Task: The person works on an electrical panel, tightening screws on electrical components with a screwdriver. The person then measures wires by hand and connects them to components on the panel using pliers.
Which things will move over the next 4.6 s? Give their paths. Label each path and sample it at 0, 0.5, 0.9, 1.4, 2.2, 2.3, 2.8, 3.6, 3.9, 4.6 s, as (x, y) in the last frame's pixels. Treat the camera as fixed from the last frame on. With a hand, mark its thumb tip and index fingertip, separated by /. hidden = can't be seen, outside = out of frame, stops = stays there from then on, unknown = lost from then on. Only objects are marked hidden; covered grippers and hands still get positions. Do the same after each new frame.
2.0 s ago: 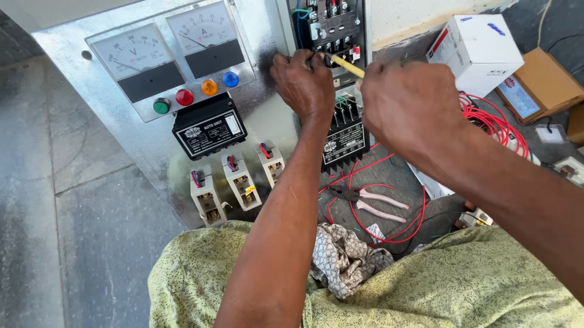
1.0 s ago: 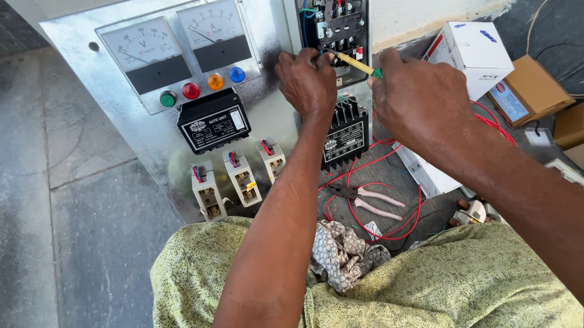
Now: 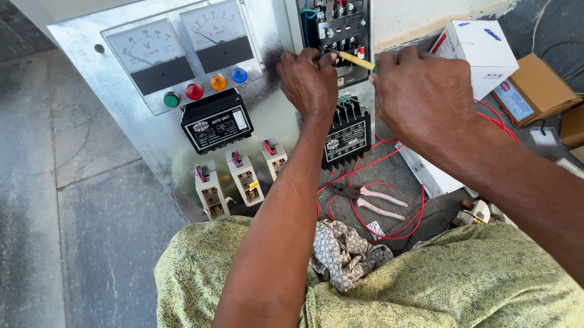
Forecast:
yellow-shafted screwdriver with green handle: (373, 67) (375, 57) (368, 67) (359, 58) (364, 65) (364, 62) (344, 49) (379, 167) (371, 191) (399, 164)
thin blue wire: hidden hidden hidden hidden hidden hidden hidden (310, 41) (318, 52) (321, 52)
left hand: (331, 57)/(318, 57) (316, 56)/(301, 37) (331, 51)/(305, 44) (328, 50)/(305, 50) (333, 64)/(308, 54) (333, 60)/(310, 56) (325, 48)/(300, 54) (320, 59)/(302, 53) (318, 58)/(306, 62) (323, 60)/(303, 53)
right hand: (376, 82)/(395, 72) (379, 73)/(406, 70) (379, 64)/(394, 94) (387, 76)/(397, 55) (386, 92)/(395, 78) (386, 85)/(398, 68) (374, 75)/(387, 69) (376, 178)/(380, 175) (366, 201)/(370, 195) (329, 95)/(339, 69)

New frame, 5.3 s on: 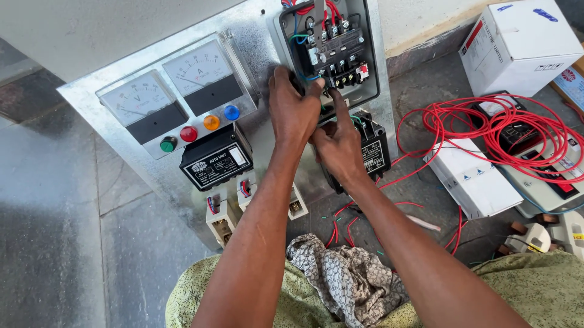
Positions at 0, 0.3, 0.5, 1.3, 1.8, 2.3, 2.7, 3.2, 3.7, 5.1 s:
left hand: (319, 83)/(295, 80) (320, 82)/(294, 72) (323, 87)/(293, 73) (310, 84)/(291, 75) (312, 82)/(298, 81) (304, 81)/(295, 78) (310, 85)/(294, 79) (304, 89)/(293, 76) stops
right hand: (317, 132)/(337, 90) (318, 133)/(340, 89) (320, 134)/(339, 88) (323, 141)/(333, 98) (313, 121)/(317, 96) (304, 131)/(312, 97) (355, 134)/(356, 125) (342, 116)/(349, 112) (347, 114)/(348, 108) (337, 119)/(345, 111)

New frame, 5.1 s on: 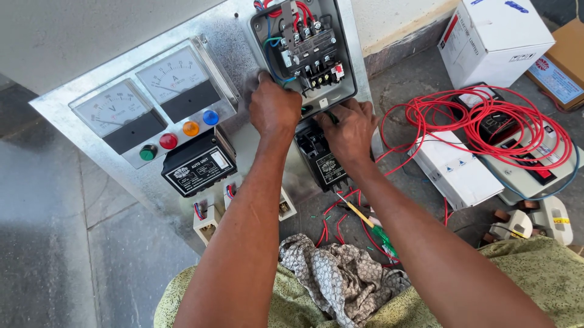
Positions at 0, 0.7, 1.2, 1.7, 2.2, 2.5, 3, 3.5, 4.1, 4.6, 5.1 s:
left hand: (288, 93)/(269, 80) (285, 94)/(269, 81) (286, 93)/(269, 82) (284, 95)/(269, 83) (284, 94)/(271, 83) (294, 104)/(281, 103) (266, 74)/(258, 53) (284, 91)/(262, 42) (270, 59)/(269, 38) (270, 50)/(266, 36) (267, 59)/(278, 31)
right hand: (318, 120)/(326, 111) (336, 113)/(339, 109) (339, 116)/(340, 111) (325, 119)/(330, 111) (322, 122)/(331, 109) (322, 136)/(320, 113) (277, 140)/(290, 81) (260, 144)/(278, 94) (279, 142)/(291, 87) stops

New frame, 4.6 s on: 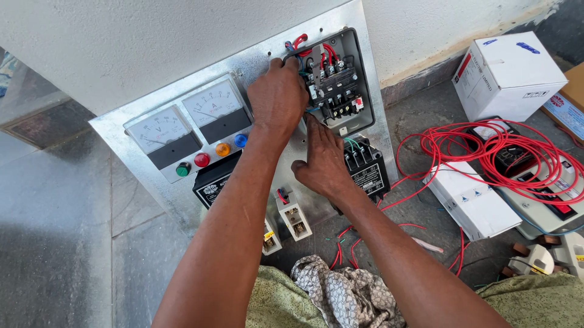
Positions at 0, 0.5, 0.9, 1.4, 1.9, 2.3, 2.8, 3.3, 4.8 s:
thin blue wire: (313, 108) (313, 111) (309, 110) (309, 108) (309, 111) (309, 109) (294, 72) (295, 72) hidden
left hand: (296, 81)/(292, 69) (293, 89)/(304, 66) (297, 90)/(299, 65) (275, 68)/(287, 45) (279, 72)/(291, 43) (278, 74)/(287, 46) (304, 101)/(274, 53) (302, 104)/(266, 60) (325, 101)/(307, 49)
right hand: (300, 164)/(314, 115) (301, 165)/(314, 116) (301, 165)/(312, 116) (304, 164)/(313, 113) (304, 165)/(312, 115) (305, 164)/(313, 115) (305, 163)/(316, 109) (306, 160)/(315, 113) (375, 228)/(375, 221)

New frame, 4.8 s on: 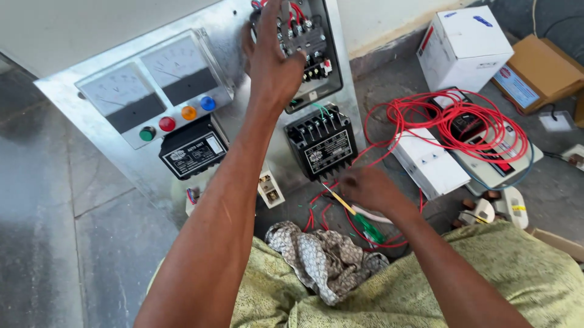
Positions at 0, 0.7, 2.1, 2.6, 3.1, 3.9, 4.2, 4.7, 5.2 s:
yellow-shafted screwdriver with green handle: (354, 214) (343, 194) (302, 110) (300, 95) (289, 85) (354, 215) (393, 251) stops
long coiled red wire: (452, 123) (452, 123) (452, 123) (452, 123) (452, 123) (452, 123) (452, 123) (442, 124) (394, 162)
left hand: (295, 61)/(275, 3) (290, 105)/(315, 78) (295, 67)/(300, 61) (291, 60)/(300, 60) (321, 88)/(318, 54) (340, 221)/(345, 196) (336, 226)/(344, 196) (339, 222)/(341, 196) (379, 210)/(374, 179)
right hand: (345, 190)/(345, 183) (344, 195)/(340, 181) (331, 116)/(329, 92) (329, 105)/(323, 79) (322, 84)/(343, 78) (358, 222)/(355, 204) (363, 177)/(369, 179) (351, 168)/(356, 170) (382, 177)/(372, 172)

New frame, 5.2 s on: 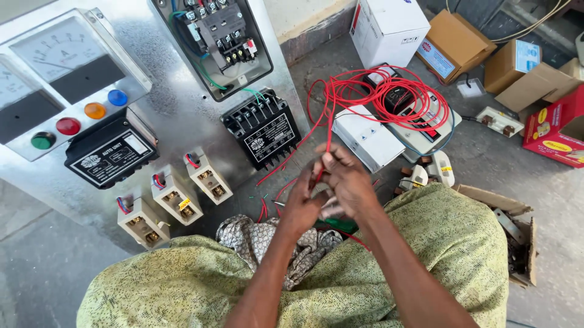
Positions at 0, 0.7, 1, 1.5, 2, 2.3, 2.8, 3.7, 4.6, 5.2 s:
long coiled red wire: (329, 137) (335, 190) hidden hidden hidden hidden (334, 262) (281, 239) (258, 212) (283, 210)
left hand: (329, 191)/(321, 161) (298, 170)/(292, 169) (282, 197)/(285, 193) (232, 182)/(236, 173) (252, 177)/(258, 178) (236, 187)/(240, 184) (261, 197)/(263, 191) (274, 197)/(272, 179) (265, 181)/(269, 176) (259, 195)/(269, 198)
right hand: (329, 157)/(319, 154) (380, 133)/(387, 130) (307, 201)/(305, 188) (314, 209)/(305, 204) (309, 221)/(301, 211) (305, 217)/(299, 209) (337, 182)/(340, 176) (308, 205)/(293, 189) (316, 165)/(315, 155) (352, 155)/(354, 154)

